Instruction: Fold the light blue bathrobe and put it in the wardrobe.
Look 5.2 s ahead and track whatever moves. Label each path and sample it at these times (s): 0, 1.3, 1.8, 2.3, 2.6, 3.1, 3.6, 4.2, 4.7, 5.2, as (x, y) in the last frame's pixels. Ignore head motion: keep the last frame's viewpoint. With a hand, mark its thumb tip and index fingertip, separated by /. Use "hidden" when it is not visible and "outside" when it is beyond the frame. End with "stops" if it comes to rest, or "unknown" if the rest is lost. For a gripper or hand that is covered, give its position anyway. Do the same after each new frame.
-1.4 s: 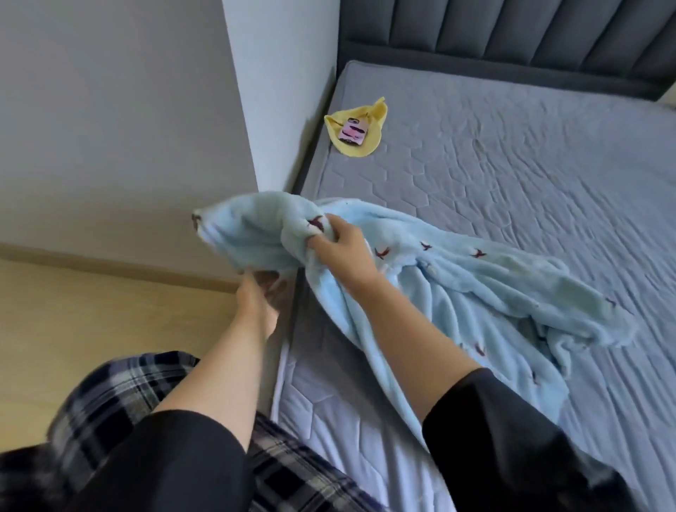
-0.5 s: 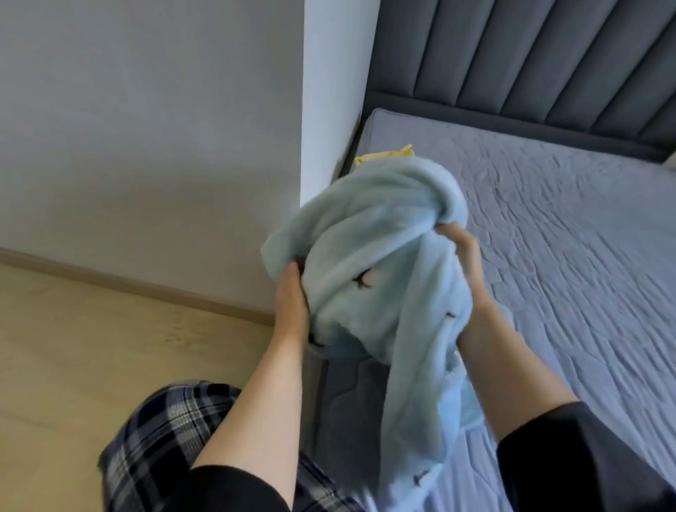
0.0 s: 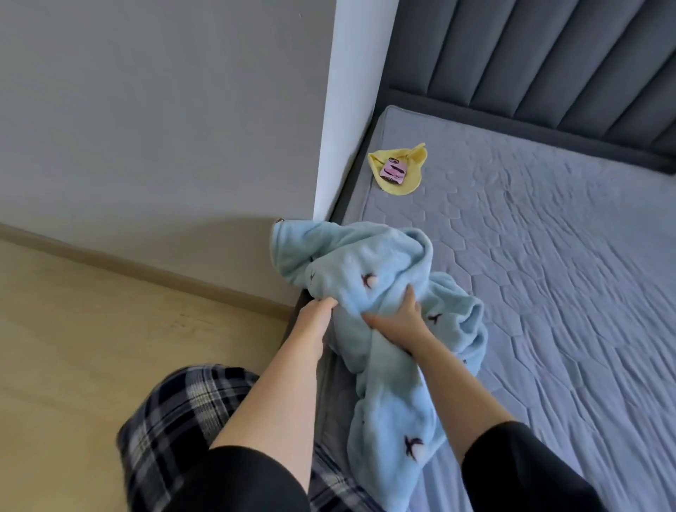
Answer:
light blue bathrobe: (386, 327) (385, 338) (393, 349) (373, 348) (369, 349) (333, 298) outside outside outside outside
left hand: (336, 299)/(332, 301) (316, 284)/(312, 282) (331, 275)/(322, 267) (332, 303)/(341, 268) (315, 278)/(284, 271) (291, 181)/(278, 187) unknown
right hand: (357, 312)/(410, 282) (395, 298)/(418, 271) (419, 322)/(410, 312) (347, 279)/(353, 272) (369, 281)/(351, 280) (314, 198)/(310, 200) unknown

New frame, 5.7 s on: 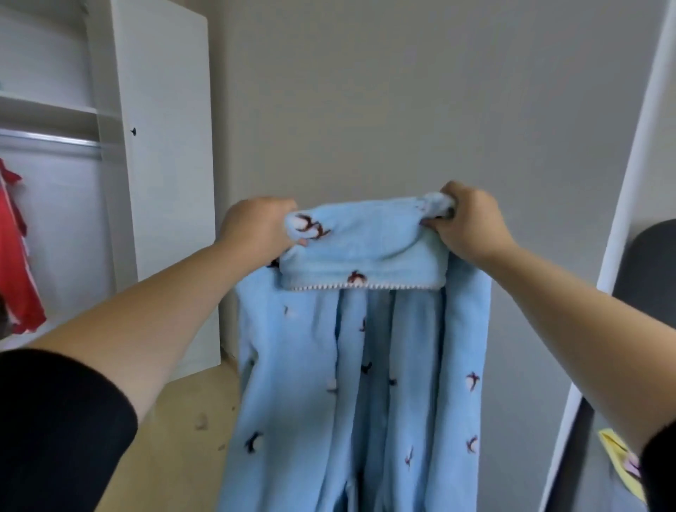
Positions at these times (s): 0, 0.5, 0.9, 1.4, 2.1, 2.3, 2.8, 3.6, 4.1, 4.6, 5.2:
light blue bathrobe: (361, 359) (333, 389) (309, 380) (297, 360) (537, 330) outside outside outside outside outside outside
left hand: (311, 243)/(291, 231) (297, 303)/(289, 296) (283, 318)/(265, 316) (229, 270)/(240, 265) (393, 123)/(406, 117) (508, 99)/(532, 89) outside outside outside outside outside
right hand: (424, 224)/(435, 217) (387, 276)/(383, 273) (338, 333)/(337, 323) (354, 254)/(351, 246) outside outside unknown

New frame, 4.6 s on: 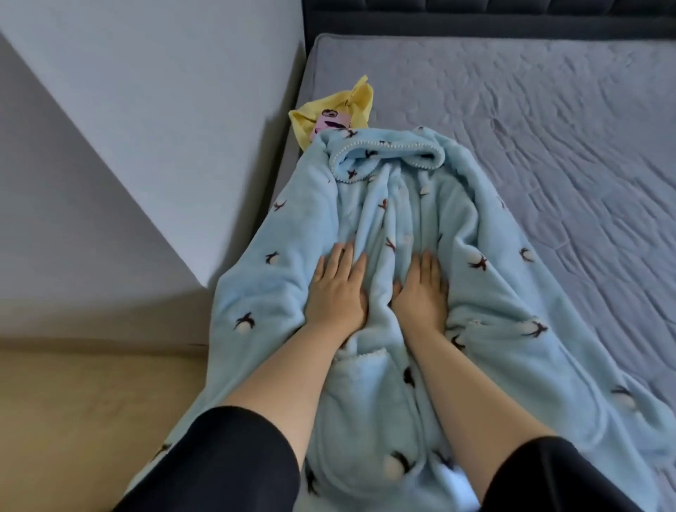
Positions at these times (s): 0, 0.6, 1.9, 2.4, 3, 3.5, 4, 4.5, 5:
light blue bathrobe: (382, 322) (384, 352) (409, 347) (407, 352) (400, 340) (391, 328) (395, 324) (418, 332) (415, 336)
left hand: (360, 280)/(360, 247) (339, 384)/(337, 381) (270, 435)/(287, 428) (238, 377)/(226, 359) (191, 324)/(183, 291) (442, 367)/(446, 357) (497, 416)/(501, 383) (570, 387)/(562, 440) (506, 438)/(494, 457)
right hand: (398, 277)/(419, 251) (382, 350)/(394, 327) (369, 421)/(358, 381) (347, 387)/(342, 371) (322, 342)/(322, 328) (549, 309)/(544, 293) outside (619, 375)/(622, 394) (644, 431)/(633, 400)

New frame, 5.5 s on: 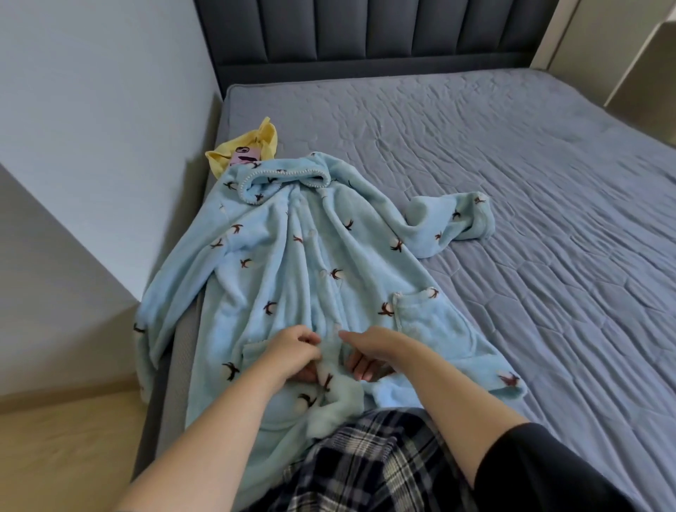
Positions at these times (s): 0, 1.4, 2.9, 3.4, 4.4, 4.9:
left hand: (318, 354)/(322, 340) (278, 271)/(275, 248) (155, 289)/(168, 282) (207, 271)/(200, 258) (238, 294)/(244, 290) (185, 233)/(218, 228)
right hand: (334, 333)/(349, 371) (345, 292)/(343, 295) (299, 282)/(311, 260) (318, 275)/(312, 267) (290, 269)/(298, 259) (313, 259)/(330, 249)

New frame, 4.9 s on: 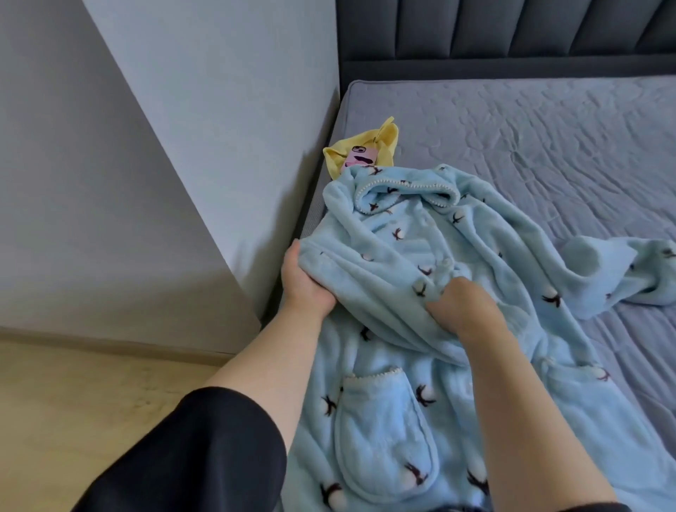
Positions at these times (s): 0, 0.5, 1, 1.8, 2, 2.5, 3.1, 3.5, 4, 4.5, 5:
light blue bathrobe: (433, 333) (431, 336) (434, 340) (430, 341) (425, 340) (431, 348) (439, 349) (433, 349) (420, 342) (415, 333) (439, 340)
left hand: (304, 236)/(335, 235) (376, 282)/(387, 288) (418, 326)/(423, 327) (434, 367)/(447, 368) (434, 374)/(436, 400) (489, 429)/(495, 384) (537, 405)/(522, 403) (501, 388)/(492, 351) (500, 333)/(480, 292) (493, 349)/(468, 305) (375, 312)/(388, 304)
right hand: (435, 292)/(454, 282) (447, 313)/(437, 297) (460, 340)/(485, 346) (566, 349)/(568, 327) (607, 368)/(607, 362) (578, 388)/(548, 343) (605, 381)/(581, 363) (593, 378)/(576, 335) (532, 363)/(520, 357) (619, 283)/(580, 293) (460, 340)/(452, 338)

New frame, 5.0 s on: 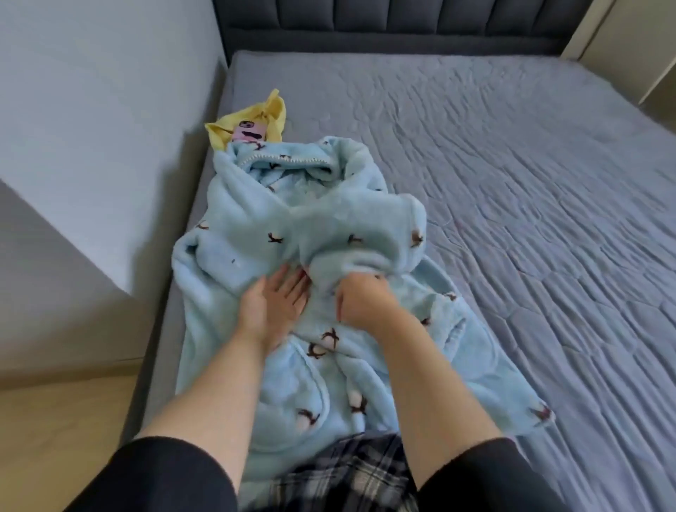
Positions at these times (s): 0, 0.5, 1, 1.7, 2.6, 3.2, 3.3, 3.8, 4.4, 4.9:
light blue bathrobe: (327, 301) (322, 314) (314, 320) (313, 325) (316, 338) (316, 328) (316, 329) (326, 328) (329, 314) (328, 318)
left hand: (265, 286)/(281, 277) (227, 296)/(251, 296) (204, 276)/(254, 300) (276, 398)/(275, 319) (187, 393)/(231, 373) (252, 351)/(239, 331) (257, 368)/(248, 349) (268, 373)/(266, 327) (181, 315)/(170, 330) (191, 444)/(193, 419)
right hand: (344, 297)/(340, 297) (375, 249)/(381, 260) (347, 279)/(353, 287) (358, 280)/(358, 271) (309, 401)/(307, 392) (338, 334)/(361, 311) (341, 337)/(354, 314) (337, 334)/(357, 291) (268, 296)/(283, 260) (272, 300)/(285, 267)

